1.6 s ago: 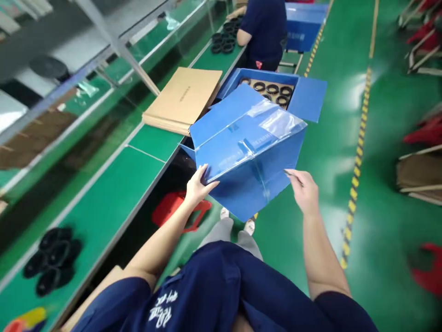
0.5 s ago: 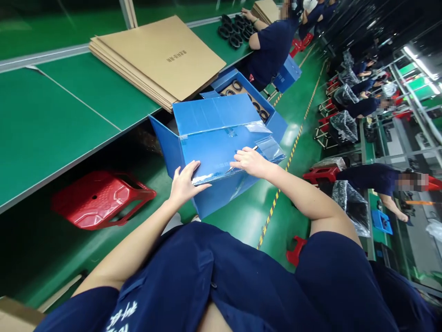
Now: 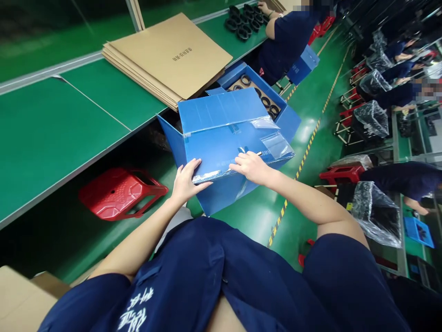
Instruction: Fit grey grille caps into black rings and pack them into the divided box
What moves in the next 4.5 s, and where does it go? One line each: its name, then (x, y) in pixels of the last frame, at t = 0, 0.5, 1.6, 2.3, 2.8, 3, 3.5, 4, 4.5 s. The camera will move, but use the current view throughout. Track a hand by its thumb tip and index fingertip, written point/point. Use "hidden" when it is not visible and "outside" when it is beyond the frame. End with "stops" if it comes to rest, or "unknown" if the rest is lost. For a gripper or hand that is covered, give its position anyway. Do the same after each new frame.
blue corrugated plastic box: (231, 148) (233, 148) (239, 154) (230, 148) (228, 147) (234, 163) (236, 173) (238, 178) (247, 175)
metal tweezers: (257, 154) (271, 149) (212, 165) (145, 146) (76, 126) stops
left hand: (211, 183)/(201, 161) (213, 184)/(203, 162) (210, 176)/(210, 165) unknown
right hand: (236, 166)/(234, 169) (253, 166)/(253, 168) (213, 164)/(211, 163) (204, 162)/(202, 156) (216, 161)/(220, 148) (251, 175)/(254, 166) (262, 189)/(268, 186) (253, 187)/(257, 177) (286, 209)/(283, 204)

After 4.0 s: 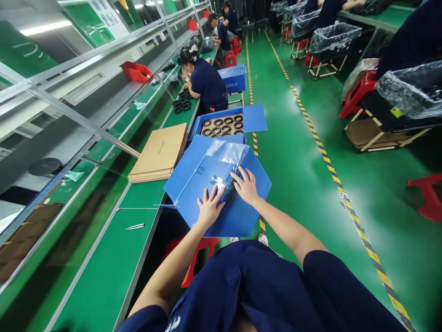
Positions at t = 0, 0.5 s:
blue corrugated plastic box: (218, 184) (224, 178)
left hand: (223, 203)/(224, 189) (225, 194)/(226, 182)
right hand: (235, 182)/(232, 173) (270, 176)/(267, 174)

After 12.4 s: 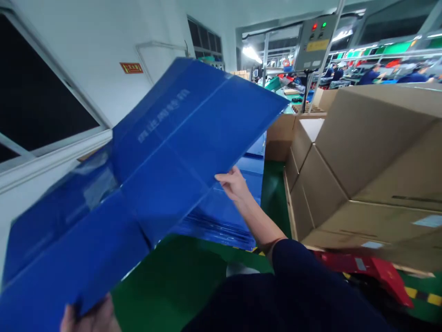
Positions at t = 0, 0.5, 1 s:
blue corrugated plastic box: (138, 184) (179, 100) (217, 127)
right hand: (214, 179)/(217, 163) (231, 133)/(238, 128) (239, 147)/(238, 145)

